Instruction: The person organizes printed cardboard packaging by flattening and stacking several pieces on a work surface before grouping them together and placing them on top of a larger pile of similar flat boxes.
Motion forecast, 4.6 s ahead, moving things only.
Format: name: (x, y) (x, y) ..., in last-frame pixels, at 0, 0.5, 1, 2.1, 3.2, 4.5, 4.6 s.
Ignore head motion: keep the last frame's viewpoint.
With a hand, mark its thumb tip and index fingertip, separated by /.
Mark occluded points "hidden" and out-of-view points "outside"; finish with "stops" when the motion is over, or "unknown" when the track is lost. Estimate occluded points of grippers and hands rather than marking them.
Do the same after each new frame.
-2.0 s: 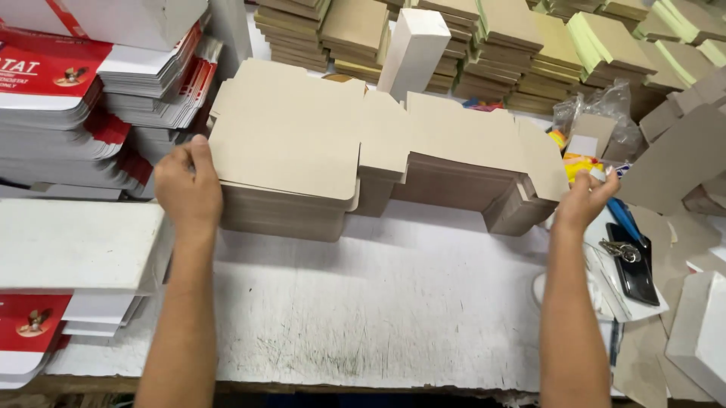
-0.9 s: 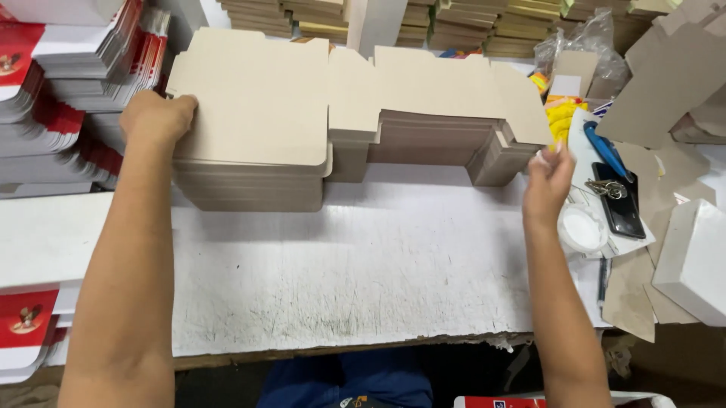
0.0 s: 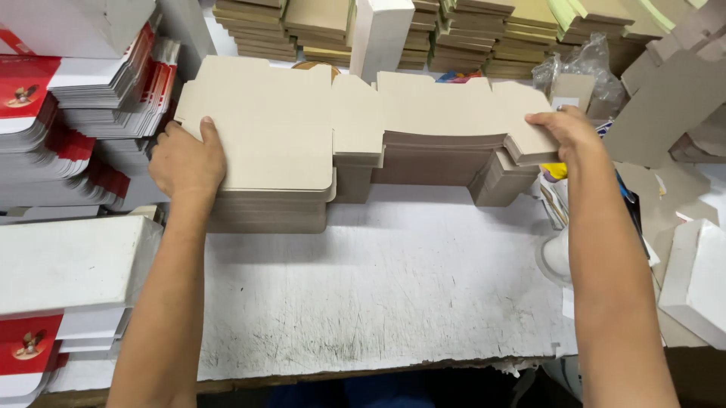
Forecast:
bundle of flat cardboard box blanks: (363, 119) (393, 166) (405, 230) (337, 249) (334, 260) (353, 105) (354, 100)
left hand: (208, 120)/(179, 133) (205, 126)/(172, 118) (213, 212)/(169, 195) (118, 315)/(111, 289) (168, 318)/(134, 280) (135, 109)/(146, 133) (153, 114)/(154, 136)
right hand: (531, 118)/(551, 112) (699, 289)/(694, 267) (672, 373)/(683, 364) (575, 275)/(587, 228) (464, 245)/(511, 163) (440, 28)/(461, 10) (427, 34)/(447, 17)

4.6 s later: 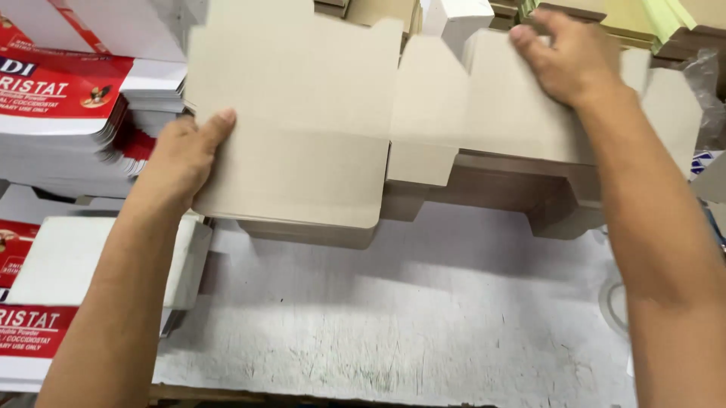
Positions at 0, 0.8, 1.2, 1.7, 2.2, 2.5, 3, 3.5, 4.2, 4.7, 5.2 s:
bundle of flat cardboard box blanks: (429, 111) (424, 132) (424, 132) (424, 132) (424, 132) (424, 132) (424, 132) (424, 132) (424, 132) (424, 132) hidden
red and white printed box blank: hidden hidden hidden (421, 175) (414, 367) (417, 331) (417, 325) (416, 332) (417, 337) (412, 332) (420, 322)
left hand: (229, 117)/(227, 137) (257, 219)/(231, 203) (262, 220)/(219, 176) (301, 309)/(310, 289) (400, 342)/(406, 290) (401, 330)/(386, 295) (404, 343)/(384, 291) (402, 353)/(392, 322) outside/(426, 361) outside/(421, 354) outside/(421, 348)
right hand: (513, 41)/(535, 22) (471, 93)/(500, 43) (455, 195)/(461, 124) (453, 219)/(460, 197) (462, 319)/(497, 275) (502, 306)/(530, 267) (480, 312)/(507, 268) (489, 317)/(514, 275) (645, 292)/(683, 277) (680, 307)/(686, 293) (501, 308)/(489, 288)

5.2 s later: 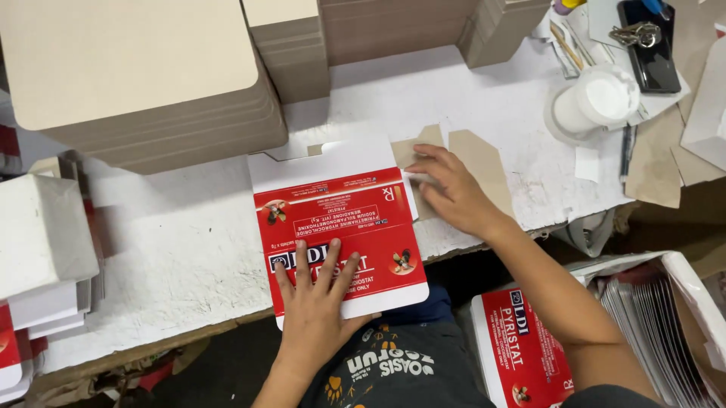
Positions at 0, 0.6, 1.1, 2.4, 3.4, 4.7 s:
left hand: (378, 314)/(353, 255) (381, 316)/(353, 257) (379, 312)/(354, 255) (359, 291)/(331, 243) (314, 264)/(278, 220) (412, 238)/(396, 195)
right hand: (428, 189)/(412, 171) (423, 180)/(408, 170) (458, 217)/(441, 198) (436, 193)/(448, 137) (420, 202)/(428, 159) unknown

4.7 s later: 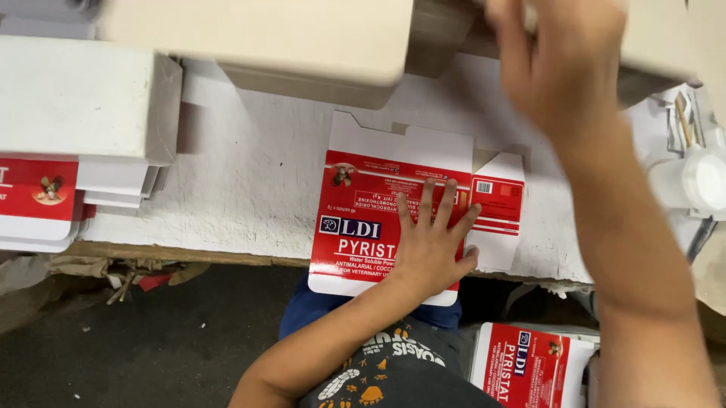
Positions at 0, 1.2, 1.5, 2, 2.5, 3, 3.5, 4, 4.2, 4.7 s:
red and white printed box blank: hidden (421, 221) (410, 218) (409, 221) (405, 225) (406, 223) (405, 221) (406, 220) (399, 213) (406, 211)
left hand: (474, 251)/(476, 204) (383, 242)/(386, 201) (380, 240)/(369, 193) (375, 245)/(361, 193) (402, 322)/(404, 250) (406, 325)/(403, 252) (406, 323)/(403, 251) (400, 306)/(389, 235) (380, 266)/(362, 213) (380, 265)/(360, 216)

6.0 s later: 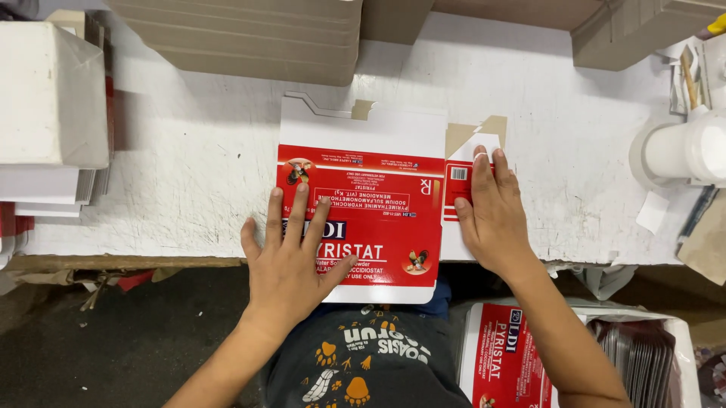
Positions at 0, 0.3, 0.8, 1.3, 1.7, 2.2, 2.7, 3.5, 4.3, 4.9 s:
red and white printed box blank: (374, 204) (372, 203) (380, 203) (373, 206) (367, 135) (403, 268) hidden hidden hidden hidden
red and white printed box blank: hidden hidden hidden outside (344, 228) (358, 205) (386, 213) (390, 213) (386, 211) (383, 207)
left hand: (351, 259)/(322, 202) (429, 244)/(417, 195) (449, 239)/(448, 191) (443, 241)/(443, 196) (442, 236)/(437, 212) (372, 244)/(374, 228) (348, 232)/(349, 203) (352, 247)/(334, 190) (392, 321)/(393, 245) (391, 329)/(387, 243)
right hand: (461, 200)/(483, 153) (458, 199)/(482, 153) (451, 17)/outside outside (443, 216)/(451, 175) (437, 200)/(462, 153) (488, 180)/(523, 135) (462, 200)/(496, 146) (483, 192)/(466, 173) (520, 240)/(518, 209)

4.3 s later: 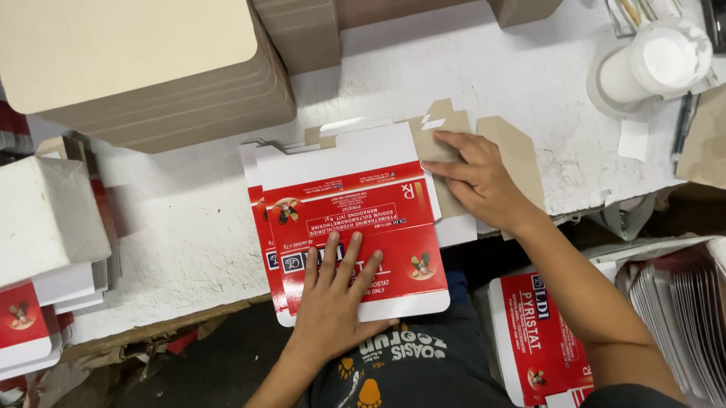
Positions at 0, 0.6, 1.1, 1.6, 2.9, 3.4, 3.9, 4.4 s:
red and white printed box blank: (363, 224) (358, 222) (350, 227) (353, 229) (354, 239) (406, 276) (364, 270) hidden
red and white printed box blank: hidden hidden hidden hidden (291, 97) (329, 237) (306, 224) (344, 221)
left hand: (398, 323)/(378, 253) (397, 331)/(372, 253) (331, 274)/(294, 228) (330, 274)/(295, 231) (435, 252)/(419, 211) (413, 239)/(406, 223) (319, 291)/(314, 255) (338, 256)/(321, 221)
right hand: (450, 179)/(427, 167) (496, 214)/(480, 187) (464, 210)/(474, 150) (435, 211)/(445, 162) (350, 156)/(292, 133) (414, 205)/(417, 154) (389, 190)/(400, 138) (410, 176)/(420, 116)

